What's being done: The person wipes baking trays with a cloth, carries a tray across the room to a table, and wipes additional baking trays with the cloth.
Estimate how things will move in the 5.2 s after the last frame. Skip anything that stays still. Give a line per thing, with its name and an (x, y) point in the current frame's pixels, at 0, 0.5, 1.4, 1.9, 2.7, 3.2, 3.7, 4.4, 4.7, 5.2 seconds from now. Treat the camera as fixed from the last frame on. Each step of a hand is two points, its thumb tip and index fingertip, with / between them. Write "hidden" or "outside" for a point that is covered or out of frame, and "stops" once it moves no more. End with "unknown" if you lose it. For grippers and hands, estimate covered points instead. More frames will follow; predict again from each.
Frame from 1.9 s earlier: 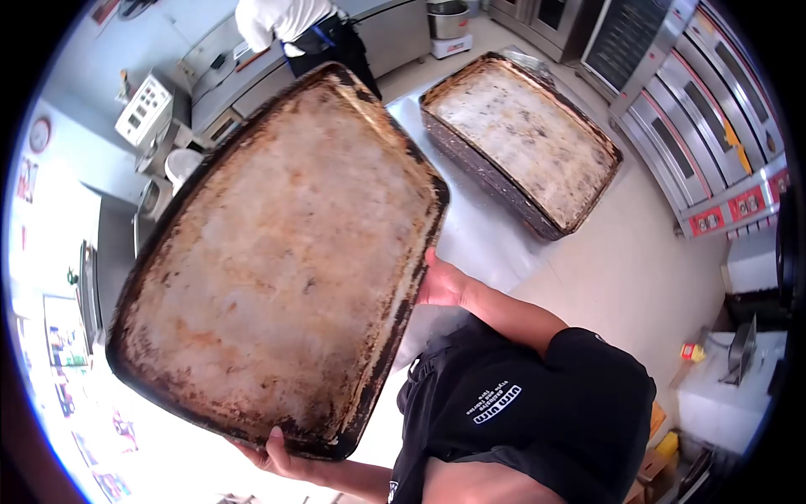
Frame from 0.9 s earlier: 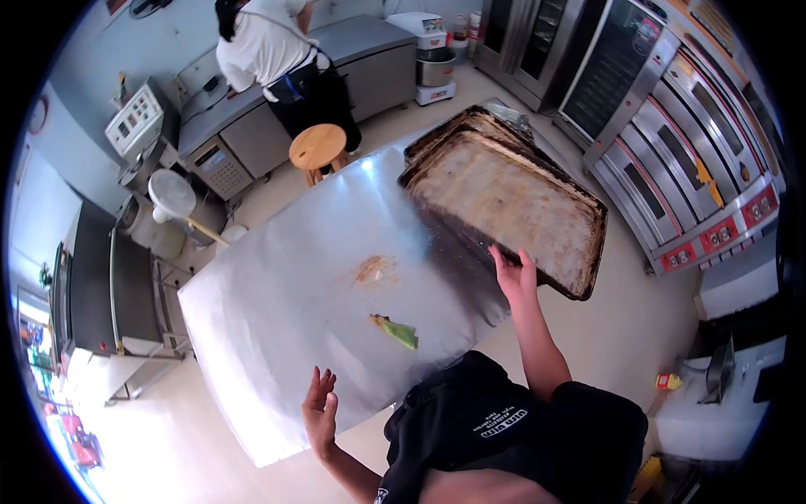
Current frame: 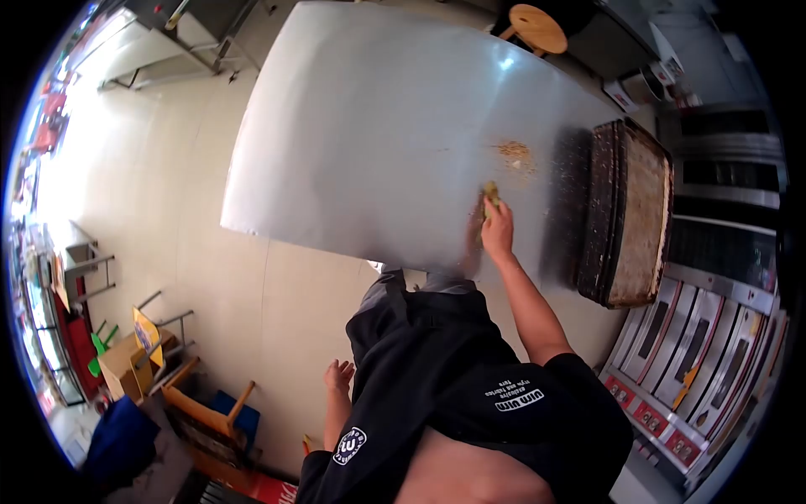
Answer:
green cleaning cloth: (490, 198) (350, 236) (411, 248) (536, 160) (487, 230) stops
left hand: (331, 355)/(334, 355) (309, 338)/(311, 333) (334, 352)/(330, 350) (340, 335)/(330, 332) (444, 409)/(439, 413) (508, 403)/(509, 398) (477, 427)/(478, 422) (381, 470)/(386, 467) (332, 481)/(336, 479) (246, 476)/(251, 470)
right hand: (484, 220)/(484, 197) (363, 250)/(350, 239) (427, 261)/(417, 248) (549, 186)/(554, 167) (473, 211)/(471, 200) (438, 386)/(421, 387) (401, 427)/(390, 425) (290, 470)/(285, 466) (254, 481)/(250, 476) (213, 463)/(210, 457)

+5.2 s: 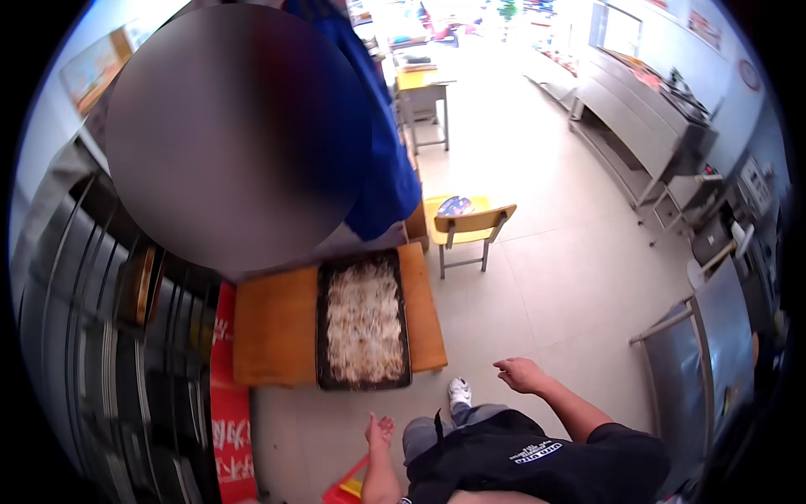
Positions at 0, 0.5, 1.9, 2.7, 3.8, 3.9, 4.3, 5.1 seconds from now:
dark-rimmed baking tray: (363, 320) (368, 321) (380, 325) (675, 402) (698, 310) (701, 311) (685, 301) (694, 319)
left hand: (370, 412)/(380, 416) (366, 377)/(373, 388) (300, 350)/(293, 357) (680, 329)/(653, 329) (703, 331)/(689, 345) (706, 353)/(692, 373) (714, 359)/(700, 383) (728, 384)/(709, 404)
right hand: (501, 375)/(497, 366) (524, 401)/(528, 394) (456, 314)/(465, 324) (717, 459)/(698, 483) (731, 284)/(735, 301) (730, 270)/(727, 282) (754, 309)/(756, 305) unknown

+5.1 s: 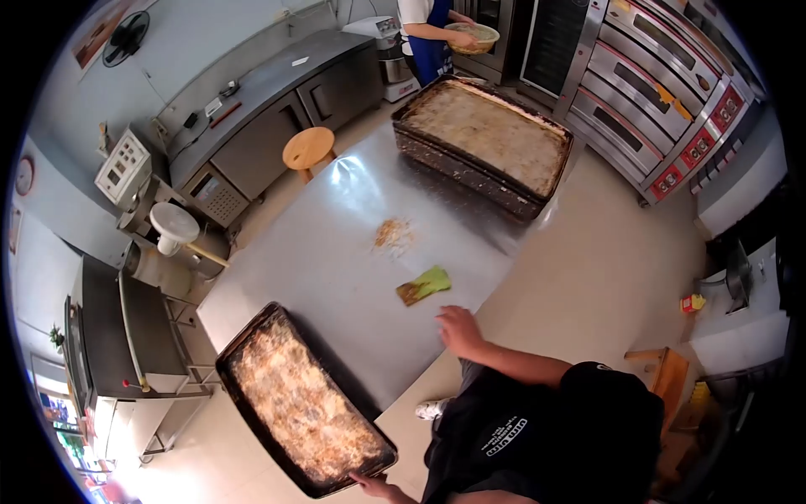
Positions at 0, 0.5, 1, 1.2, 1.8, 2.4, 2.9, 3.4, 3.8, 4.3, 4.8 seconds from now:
dark-rimmed baking tray: (302, 401) (299, 372) (300, 344) (299, 340) hidden hidden hidden hidden (317, 340) (317, 390) (312, 390)
left hand: (351, 472)/(361, 469) (358, 377)/(361, 386) (361, 344)/(362, 355) (362, 340)/(362, 352) (367, 332)/(364, 344) (370, 332)/(365, 344) (373, 334)/(367, 346) (373, 339)/(368, 351) (369, 349)/(365, 361) (362, 453)/(374, 456) (356, 458)/(356, 458)
right hand: (443, 332)/(438, 319) (445, 300)/(429, 288) (463, 285)/(456, 260) (458, 282)/(451, 260) (459, 282)/(454, 262) (461, 284)/(456, 264) (461, 283)/(456, 264) (461, 284)/(457, 266) (460, 284)/(457, 266) (467, 286)/(465, 261) (445, 292)/(431, 271)

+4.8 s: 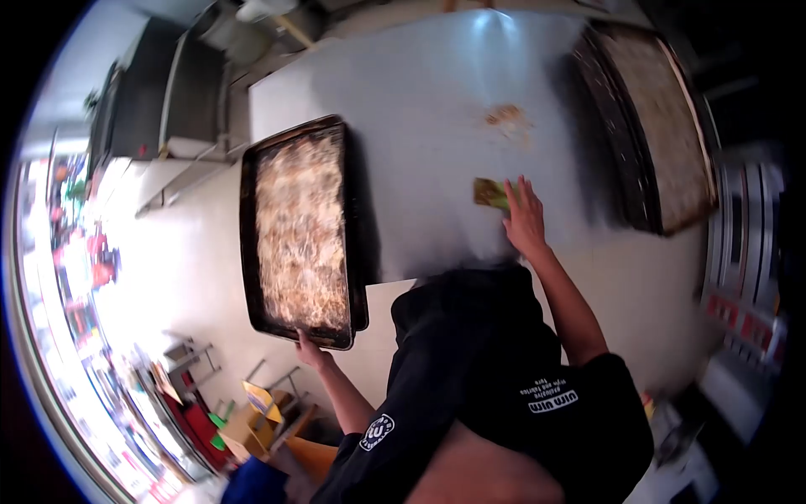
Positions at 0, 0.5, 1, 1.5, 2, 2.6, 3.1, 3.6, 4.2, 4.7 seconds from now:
green cleaning cloth: (494, 194) (493, 185) (497, 195) (508, 179) (492, 189) (501, 192) hidden hidden (300, 298) hidden
dark-rimmed baking tray: (300, 232) (297, 243) (283, 261) (284, 264) (289, 246) (313, 234) (331, 259) (312, 327) (336, 316) (315, 305)
left hand: (297, 328)/(299, 328) (275, 338)/(283, 324) (279, 340)/(276, 332) (286, 338)/(278, 332) (290, 340)/(283, 331) (320, 324)/(281, 305) (345, 323)/(301, 306) (335, 360)/(294, 353) (362, 340)/(312, 328) (344, 334)/(295, 326)
right hand: (507, 216)/(507, 181) (509, 208)/(497, 179) (513, 212)/(511, 182) (520, 205)/(519, 179) (501, 209)/(497, 190) (505, 198)/(504, 183) (339, 264)/(317, 255) (343, 154)/(331, 133) (285, 276)/(247, 235) (367, 306)/(333, 304)

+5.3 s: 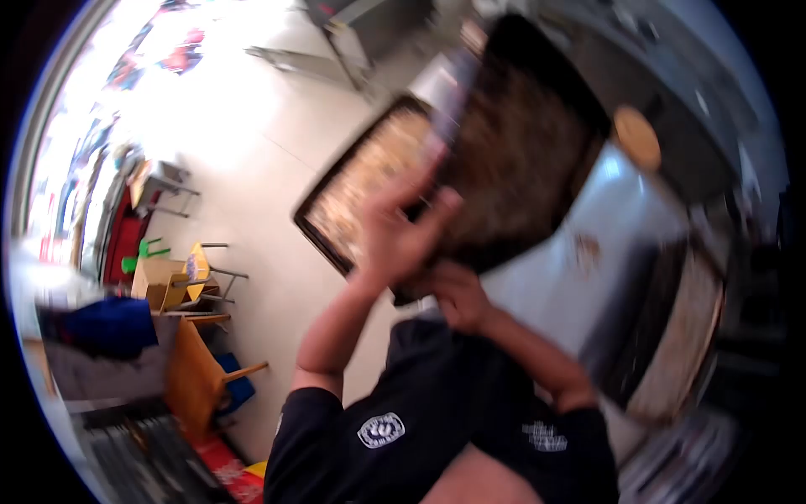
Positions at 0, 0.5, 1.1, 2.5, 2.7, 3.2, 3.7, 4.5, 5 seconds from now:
green cleaning cloth: hidden (394, 261) (399, 237) (491, 254) (494, 236) (419, 249) (395, 252) (564, 242) (413, 196)
left hand: (452, 198)/(439, 152) (440, 171)/(420, 129) (430, 152)/(410, 117) (426, 144)/(407, 113) (427, 143)/(408, 110) (430, 142)/(411, 110) (431, 140)/(410, 107) (431, 145)/(409, 112) (433, 118)/(417, 99)
right hand: (440, 296)/(429, 283) (419, 286)/(397, 280) (424, 270)/(399, 260) (505, 252)/(496, 248) (500, 243)/(490, 229) (420, 262)/(412, 243) (397, 261)/(398, 251) (572, 245)/(570, 237) (434, 233)/(411, 218)

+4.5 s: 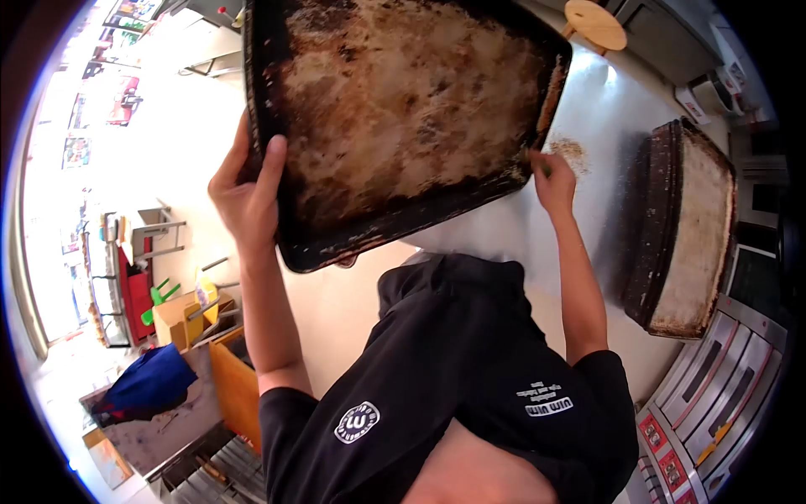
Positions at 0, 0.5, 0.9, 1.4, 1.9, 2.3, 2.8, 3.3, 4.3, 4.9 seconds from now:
green cleaning cloth: (529, 161) (294, 194) (280, 5) (246, 60) hidden hidden hidden hidden (526, 134) (521, 123)
dark-rimmed baking tray: (403, 113) (401, 118) (394, 115) (367, 95) (378, 105) (408, 93) (395, 97) (382, 102) (389, 100) (378, 98)
left hand: (282, 137)/(253, 110) (272, 107)/(263, 89) (278, 197)/(245, 146) (254, 211)/(220, 152) (253, 254)/(221, 199) (260, 234)/(228, 172) (261, 237)/(226, 180) (252, 248)/(230, 201) (261, 253)/(237, 211) (259, 251)/(230, 210)
right hand: (539, 162)/(535, 153) (334, 222)/(296, 221) (327, 25)/(297, 14) (270, 119)/(237, 106) (495, 44)/(482, 19) (387, 86)/(351, 56) (382, 80)/(340, 39) (548, 60)/(543, 39) (521, 151)/(525, 127) (514, 141)/(519, 121)

